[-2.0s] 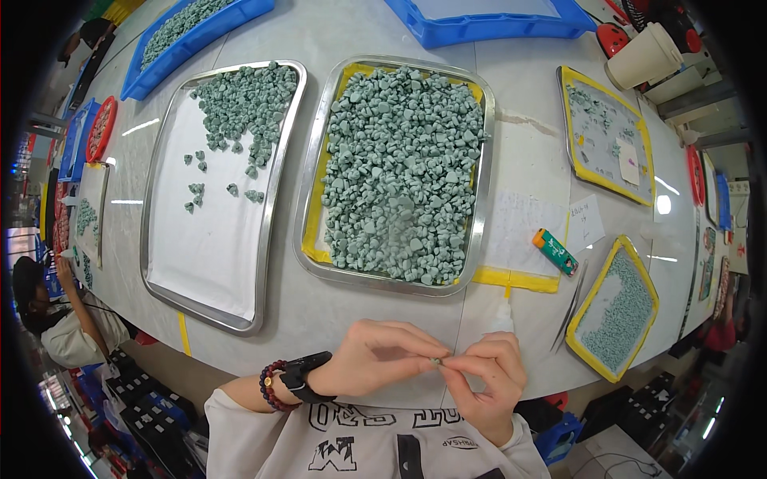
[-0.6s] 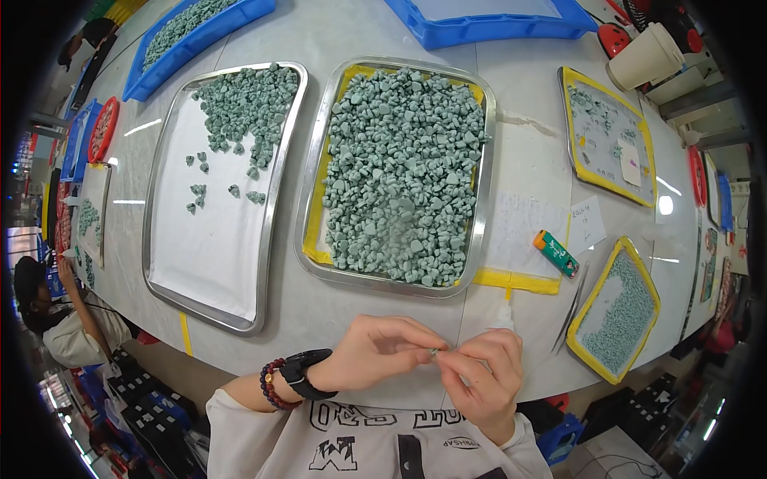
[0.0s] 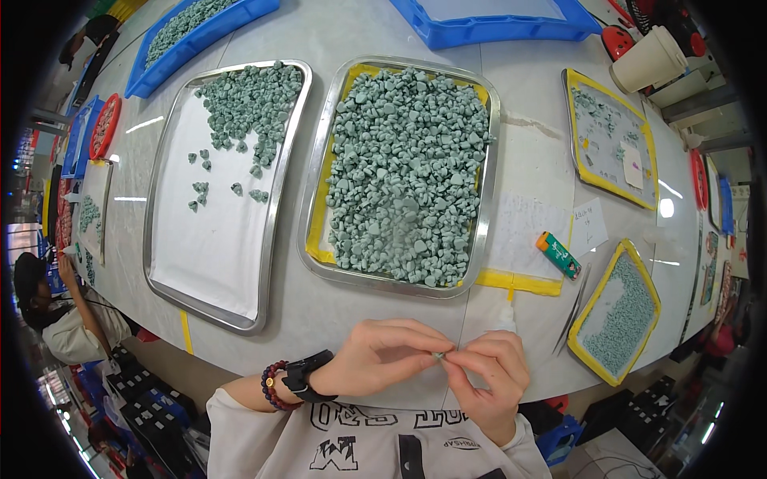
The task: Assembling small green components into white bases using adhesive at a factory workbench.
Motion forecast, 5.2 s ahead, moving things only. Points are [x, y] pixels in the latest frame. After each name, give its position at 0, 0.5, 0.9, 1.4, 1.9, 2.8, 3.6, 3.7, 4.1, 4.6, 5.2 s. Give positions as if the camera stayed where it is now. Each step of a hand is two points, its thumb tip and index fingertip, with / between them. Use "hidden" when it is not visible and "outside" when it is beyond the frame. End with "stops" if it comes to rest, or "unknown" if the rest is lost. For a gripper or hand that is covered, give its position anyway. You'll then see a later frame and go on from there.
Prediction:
white glue bottle with yellow nozzle: [508, 319] [508, 319] [508, 319] [508, 319] [508, 319] [508, 319] [508, 319] [508, 319] [528, 364] [563, 421] [550, 401]
small green molded piece: [437, 356] [436, 355] [435, 356] [436, 361] [436, 362] [435, 359] [252, 218] hidden hidden hidden hidden
small green molded piece: hidden hidden hidden hidden hidden hidden hidden hidden hidden [441, 350] [426, 341]
left hand: [425, 361]/[447, 346] [427, 363]/[447, 342] [428, 364]/[442, 341] [426, 370]/[436, 354] [427, 370]/[437, 355] [430, 369]/[442, 349] [271, 247]/[268, 230] [278, 241]/[279, 225] [332, 233]/[346, 215] [426, 355]/[439, 340] [412, 341]/[425, 329]
right hand: [449, 361]/[455, 357] [447, 363]/[453, 356] [449, 363]/[452, 358] [449, 368]/[450, 360] [450, 370]/[448, 360] [449, 362]/[451, 360] [497, 366]/[525, 333] [508, 356]/[543, 316] [477, 365]/[517, 330] [511, 447]/[514, 377] [516, 435]/[479, 368]

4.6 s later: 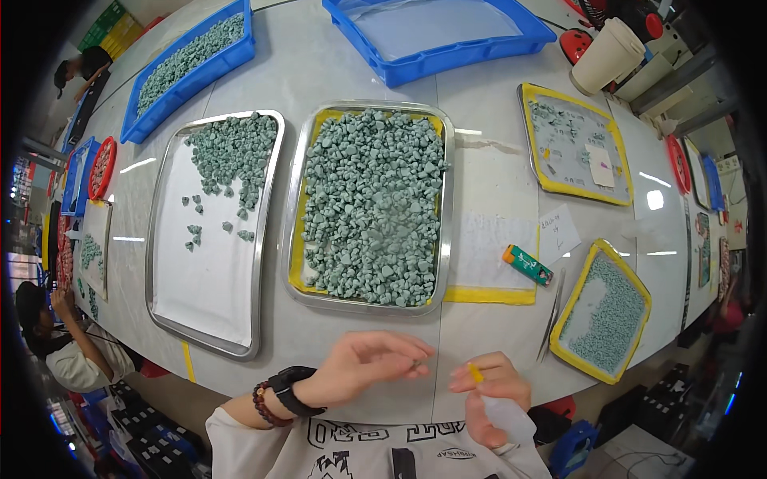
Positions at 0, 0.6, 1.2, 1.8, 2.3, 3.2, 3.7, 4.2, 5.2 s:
white glue bottle with yellow nozzle: [503, 411] [498, 397] [464, 397] [467, 397] [470, 399] [490, 340] stops
small green molded piece: [417, 363] [404, 356] [410, 360] [411, 362] [411, 362] [406, 365] [413, 367] [415, 378] [418, 381]
left hand: [404, 368]/[414, 354] [392, 356]/[403, 345] [402, 367]/[413, 348] [406, 373]/[415, 351] [404, 374]/[413, 353] [398, 373]/[407, 359] [402, 377]/[414, 358] [407, 390]/[423, 370] [405, 388]/[413, 376]
right hand: [489, 448]/[485, 382] [492, 436]/[452, 376] [466, 420]/[437, 375] [456, 413]/[434, 373] [457, 408]/[435, 373] [593, 319]/[596, 317] [526, 360]/[533, 356] [428, 390]/[428, 382] [424, 386]/[427, 380]

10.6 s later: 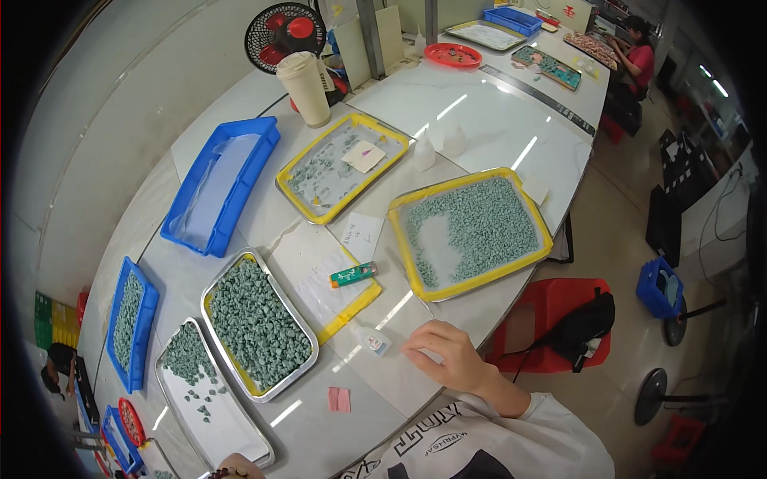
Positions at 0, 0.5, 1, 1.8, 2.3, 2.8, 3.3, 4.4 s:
white glue bottle with yellow nozzle: [373, 340] [373, 340] [373, 340] [394, 338] [379, 378] [368, 386] stops
right hand: [413, 353]/[410, 349] [401, 358]/[397, 353] [398, 353]/[388, 330] [390, 365]/[374, 341] [373, 398]/[368, 366] [360, 402]/[354, 385] stops

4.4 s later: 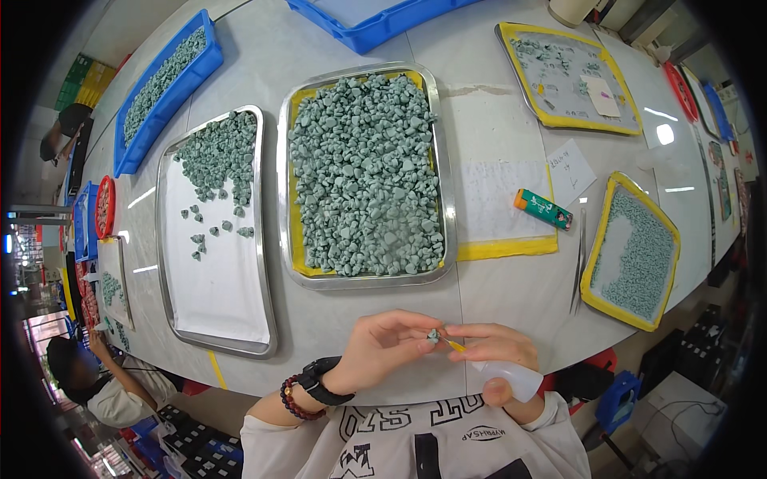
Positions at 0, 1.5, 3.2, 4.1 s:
white glue bottle with yellow nozzle: [508, 376] [498, 300] stops
right hand: [483, 386]/[464, 353] [614, 248]/[616, 248] [615, 251]/[616, 249] [617, 255]/[620, 250]

